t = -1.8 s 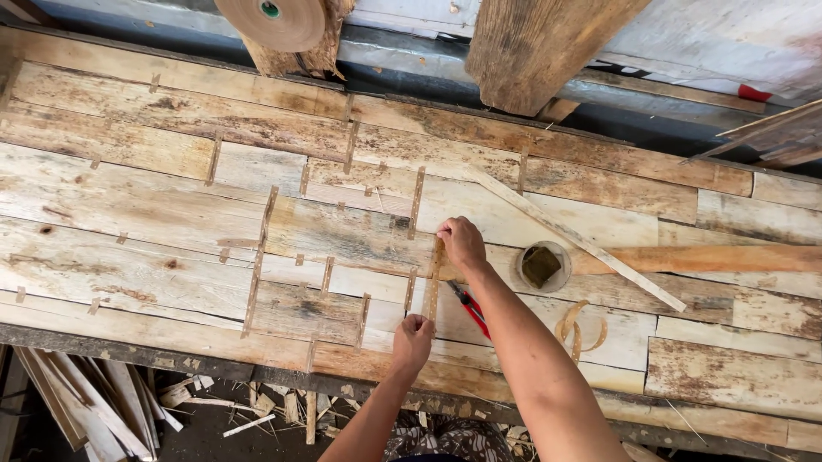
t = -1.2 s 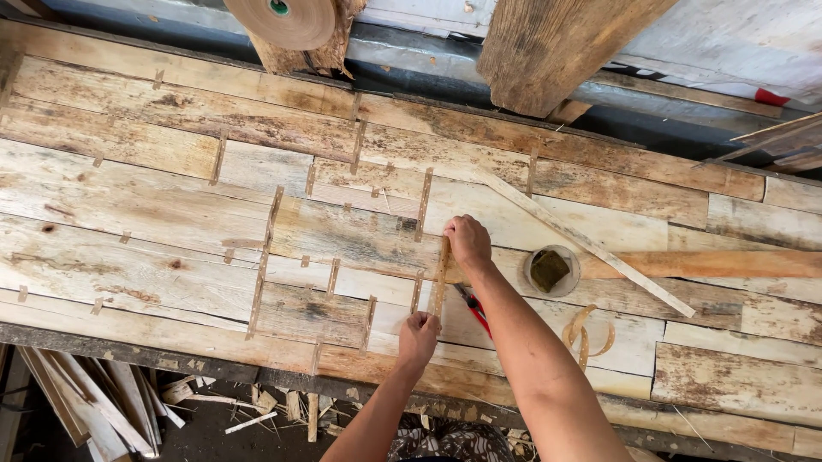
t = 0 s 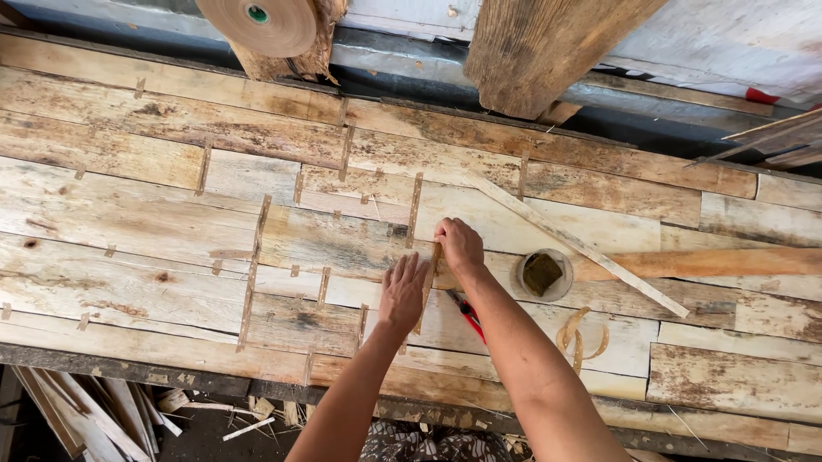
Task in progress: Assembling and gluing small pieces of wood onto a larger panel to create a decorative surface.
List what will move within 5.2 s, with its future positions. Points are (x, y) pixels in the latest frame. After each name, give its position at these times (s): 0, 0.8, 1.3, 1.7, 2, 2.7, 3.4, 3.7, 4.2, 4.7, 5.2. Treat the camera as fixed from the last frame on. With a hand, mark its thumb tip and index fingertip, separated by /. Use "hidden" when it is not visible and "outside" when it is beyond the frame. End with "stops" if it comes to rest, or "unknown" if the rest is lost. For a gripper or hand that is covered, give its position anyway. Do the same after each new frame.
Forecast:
left hand: (415, 284)/(422, 259) (413, 287)/(425, 260) (413, 286)/(423, 260) (413, 285)/(423, 260) (410, 286)/(423, 260) (422, 286)/(420, 245) stops
right hand: (436, 237)/(441, 236) (447, 237)/(451, 236) (432, 237)/(449, 242) (433, 237)/(448, 242) (433, 237)/(448, 243) (439, 239)/(449, 241) (431, 246)/(452, 242) (432, 245)/(452, 241) (433, 234)/(452, 243) (437, 251)/(453, 240) (441, 256)/(452, 244)

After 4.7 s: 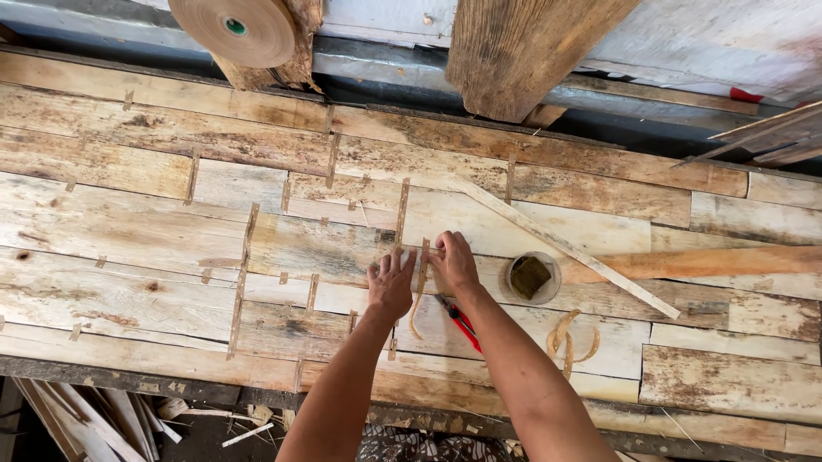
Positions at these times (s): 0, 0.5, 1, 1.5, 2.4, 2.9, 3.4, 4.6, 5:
right hand: (424, 256)/(440, 244) (428, 260)/(438, 248) (420, 269)/(437, 248) (419, 269)/(436, 248) (422, 262)/(437, 248) (420, 279)/(433, 248) (417, 303)/(430, 247) (417, 241)/(437, 246) (419, 248)/(439, 242)

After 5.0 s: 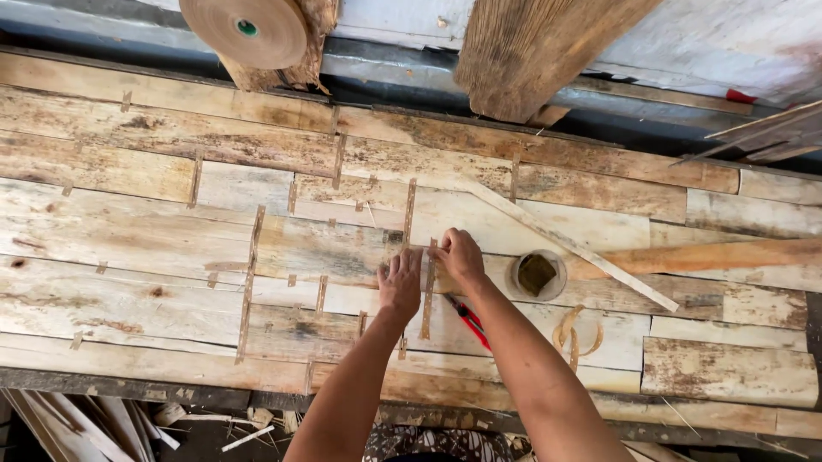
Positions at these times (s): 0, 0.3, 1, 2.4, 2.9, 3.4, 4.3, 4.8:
brown paper tape strip: (429, 289) (430, 287) (428, 289) (428, 290) (440, 320) (430, 310) (556, 284) (550, 279)
left hand: (410, 286)/(418, 249) (411, 284)/(414, 258) (430, 333)/(418, 346) (451, 336)/(444, 341) (439, 336)/(435, 341) (431, 330)/(429, 335) (546, 274)/(534, 277) (537, 289)/(530, 290)
right hand: (427, 251)/(446, 245) (430, 290)/(436, 248) (425, 301)/(443, 243) (421, 296)/(444, 238) (423, 299)/(443, 239) (452, 294)/(454, 265) (565, 280)/(568, 285) (559, 279)/(572, 273)

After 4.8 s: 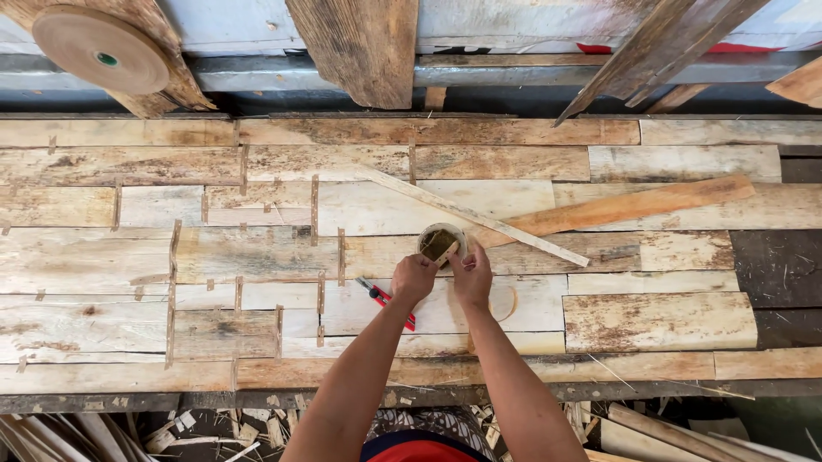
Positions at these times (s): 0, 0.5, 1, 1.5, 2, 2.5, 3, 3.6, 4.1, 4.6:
brown paper tape strip: (446, 254) (441, 251) (433, 279) (362, 311) (322, 328) stops
left hand: (433, 265)/(431, 268) (438, 259)/(425, 265) (422, 289)/(416, 296) (351, 327)/(351, 332) (312, 347)/(313, 352) (318, 349)/(321, 359) stops
right hand: (450, 252)/(466, 245) (433, 256)/(476, 242) (441, 246)/(475, 239) (377, 290)/(377, 286) (332, 312)/(336, 315) (321, 312)/(326, 311) stops

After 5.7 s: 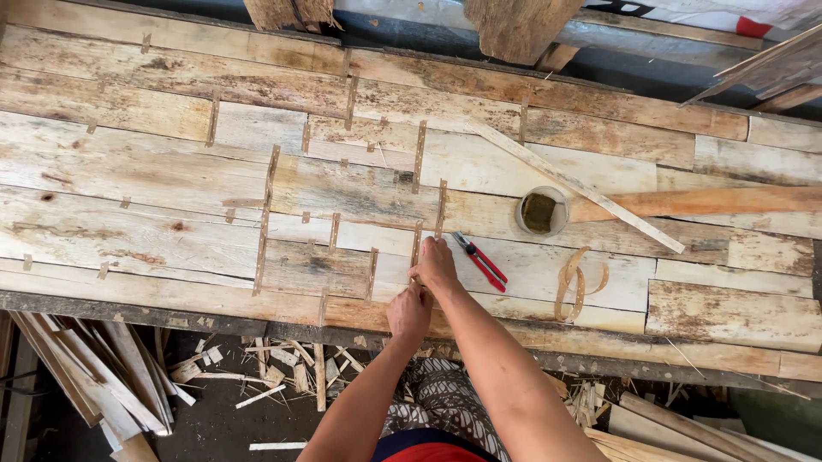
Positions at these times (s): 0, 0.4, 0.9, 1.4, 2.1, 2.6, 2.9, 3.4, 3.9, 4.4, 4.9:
brown paper tape strip: (415, 278) (418, 291) (395, 277) (439, 258) (552, 218) (543, 217) (544, 216) (548, 209) (398, 243) (391, 260) (397, 263)
left hand: (427, 294)/(420, 298) (450, 315)/(444, 313) (394, 287)/(396, 293) (435, 262)/(432, 264) (540, 220)/(537, 221) (535, 215)/(523, 214) (530, 214)/(521, 211) (538, 216)/(534, 213) (395, 250)/(395, 254) (386, 267)/(390, 273) (394, 270)/(398, 276)
right hand: (409, 275)/(426, 254) (408, 275)/(424, 253) (408, 262)/(428, 256) (446, 255)/(443, 251) (560, 219)/(582, 207) (539, 215)/(561, 209) (540, 213)/(563, 208) (564, 201)/(571, 200) (459, 216)/(459, 211) (411, 243)/(412, 241) (404, 251)/(407, 249)

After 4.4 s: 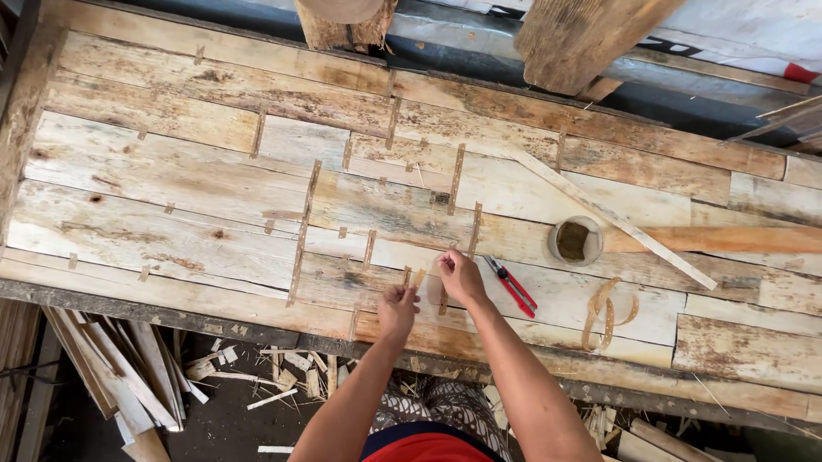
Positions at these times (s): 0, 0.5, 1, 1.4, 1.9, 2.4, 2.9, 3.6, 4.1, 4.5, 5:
brown paper tape strip: (419, 278) (425, 281) (425, 282) (426, 282) (424, 283) (427, 283) (427, 283) (424, 303) (412, 302) (433, 306) (562, 260)
left hand: (414, 285)/(417, 291) (421, 288)/(424, 294) (422, 287)/(425, 294) (424, 288)/(427, 295) (423, 286)/(426, 293) (430, 287)/(425, 293) (430, 287)/(423, 296) (428, 313)/(427, 315) (408, 305)/(411, 307) (428, 309)/(428, 311) (494, 298)/(488, 289)
right hand: (440, 263)/(440, 261) (433, 270)/(436, 268) (426, 270)/(435, 272) (426, 269)/(434, 273) (422, 276)/(436, 273) (422, 274)/(435, 272) (421, 278)/(434, 271) (419, 272)/(435, 269) (428, 264)/(433, 266) (437, 298)/(438, 298) (552, 257)/(556, 257)

